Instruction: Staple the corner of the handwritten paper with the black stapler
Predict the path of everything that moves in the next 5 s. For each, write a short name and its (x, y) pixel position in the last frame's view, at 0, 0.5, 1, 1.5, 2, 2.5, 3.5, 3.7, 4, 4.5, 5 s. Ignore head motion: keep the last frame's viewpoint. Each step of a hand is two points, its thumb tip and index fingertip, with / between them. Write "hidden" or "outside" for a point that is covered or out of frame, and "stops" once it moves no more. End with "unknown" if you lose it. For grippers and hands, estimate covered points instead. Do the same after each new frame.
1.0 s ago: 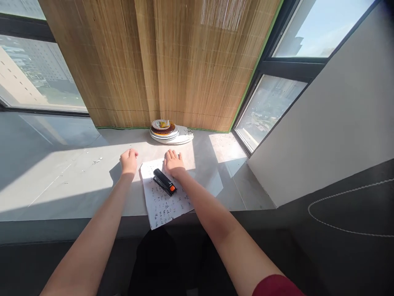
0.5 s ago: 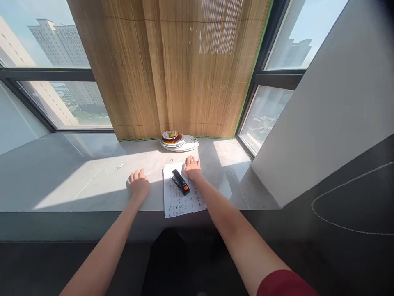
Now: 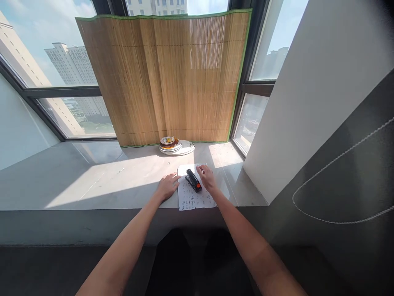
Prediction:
black stapler: (193, 180) (193, 182) (193, 182) (193, 181) (191, 181) (195, 171) (188, 174) (187, 173) (196, 171) (198, 187) (198, 187)
left hand: (179, 183)/(181, 178) (180, 184)/(181, 177) (175, 183)/(178, 176) (173, 183)/(176, 173) (173, 177)/(177, 172) (174, 179)/(180, 175) (173, 166)/(180, 162) (175, 168)/(181, 164) (173, 168)/(173, 162) (185, 168)/(188, 166) (188, 169)/(189, 173)
right hand: (197, 168)/(196, 171) (201, 187)/(201, 179) (204, 183)/(202, 184) (200, 187)/(200, 177) (191, 184)/(193, 178) (193, 176)/(194, 173) (194, 175)/(187, 173) (192, 175)/(185, 174) (199, 174)/(197, 172) (190, 174)/(189, 169) (186, 174)/(181, 173)

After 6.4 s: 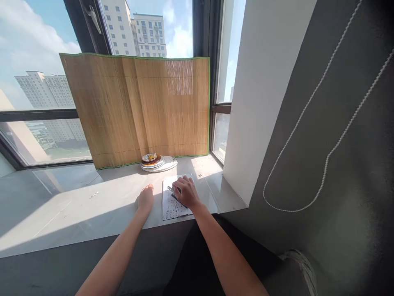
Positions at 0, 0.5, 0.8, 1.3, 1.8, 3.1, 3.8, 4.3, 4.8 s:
black stapler: (179, 195) (176, 194) (178, 191) (179, 193) (179, 192) (175, 192) (202, 180) (200, 179) (199, 178)
left hand: (154, 190)/(153, 192) (166, 191)/(167, 190) (166, 192)/(166, 187) (171, 197)/(170, 194) (171, 198)/(171, 191) (170, 194)/(168, 191) (188, 190)/(188, 184) (189, 193)/(188, 188) (193, 195)/(197, 187)
right hand: (176, 186)/(173, 186) (179, 197)/(176, 190) (183, 193)/(175, 189) (185, 193)/(175, 190) (185, 192)/(175, 190) (179, 189)/(170, 187) (205, 179)/(199, 174) (203, 178)/(196, 174) (201, 178)/(195, 174)

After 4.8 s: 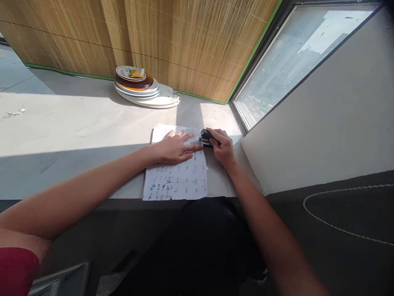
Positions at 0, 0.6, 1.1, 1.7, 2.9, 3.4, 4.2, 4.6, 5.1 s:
black stapler: (207, 137) (190, 134) (189, 134) (200, 134) (204, 156) (190, 155) (190, 155) (190, 155) (218, 164)
left hand: (191, 158)/(199, 148) (193, 157)/(201, 146) (193, 158)/(201, 146) (193, 157)/(199, 147) (165, 112)/(169, 120) (157, 106)/(162, 114) (139, 98)/(146, 105) (177, 132)/(179, 135) (179, 139)/(180, 141)
right hand: (212, 138)/(203, 129) (203, 136)/(192, 129) (203, 136)/(191, 129) (206, 138)/(195, 127) (204, 143)/(207, 146) (190, 131)/(192, 126) (177, 132)/(180, 122) (197, 131)/(199, 123) (195, 140)/(206, 136)

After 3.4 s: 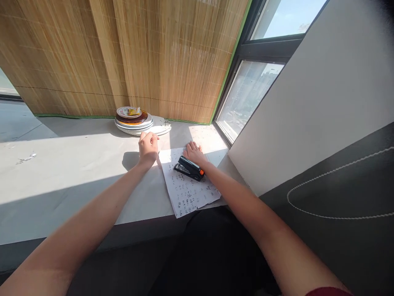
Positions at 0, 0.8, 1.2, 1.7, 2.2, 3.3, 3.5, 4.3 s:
black stapler: (190, 169) (190, 169) (190, 169) (204, 174) (204, 171) (202, 174) (196, 172) (200, 167)
left hand: (155, 136)/(159, 142) (140, 132)/(146, 136) (173, 154)/(175, 157) (176, 160)/(177, 162) (172, 170)/(177, 167) (167, 171)/(171, 159) (168, 171)/(171, 159) (161, 156)/(162, 152)
right hand: (184, 151)/(186, 147) (173, 154)/(175, 145) (190, 151)/(191, 144) (190, 159)/(199, 155) (194, 167)/(189, 160) (207, 162)/(205, 169) (197, 151)/(201, 159) (196, 163)/(192, 157)

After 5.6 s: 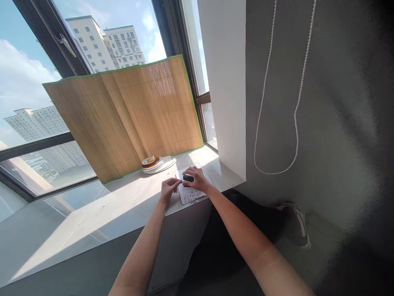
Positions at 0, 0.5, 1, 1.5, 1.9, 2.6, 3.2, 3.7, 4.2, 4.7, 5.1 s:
black stapler: (188, 178) (190, 180) (193, 184) (192, 184) (188, 188) (184, 187) (187, 182) stops
left hand: (181, 181)/(180, 182) (178, 178)/(179, 179) (172, 176)/(171, 176) (174, 186)/(176, 185) (170, 181)/(172, 178) (179, 183)/(177, 181) (181, 186)/(180, 184) (181, 186)/(181, 184) (179, 185)/(180, 183) (182, 188)/(179, 181) (183, 189)/(180, 181)
right hand: (183, 184)/(182, 177) (183, 177)/(184, 178) (210, 167)/(208, 168) (194, 177)/(194, 178) (191, 183)/(189, 186) (186, 189)/(181, 185) (187, 184)/(183, 179) stops

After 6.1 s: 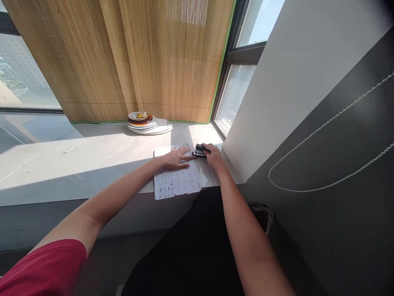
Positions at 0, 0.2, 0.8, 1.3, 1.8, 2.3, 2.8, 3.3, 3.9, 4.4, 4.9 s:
black stapler: (201, 150) (201, 151) (201, 152) (201, 151) (194, 150) (193, 151) (192, 151) (192, 151) (201, 150) (210, 144) (179, 155)
left hand: (190, 169)/(194, 161) (189, 167)/(195, 159) (188, 168)/(194, 160) (185, 165)/(192, 156) (186, 168)/(194, 160) (186, 168)/(194, 160) (187, 169)/(195, 160) (187, 169)/(195, 159) (187, 169)/(195, 161) (184, 161)/(188, 151) (171, 148)/(176, 143)
right hand: (205, 152)/(198, 145) (205, 152)/(199, 146) (206, 152)/(198, 147) (204, 152)/(196, 147) (199, 151)/(190, 146) (199, 150)/(189, 147) (196, 151)/(188, 148) (197, 152)/(188, 148) (206, 153)/(197, 146) (213, 147)/(212, 141) (182, 161)/(181, 157)

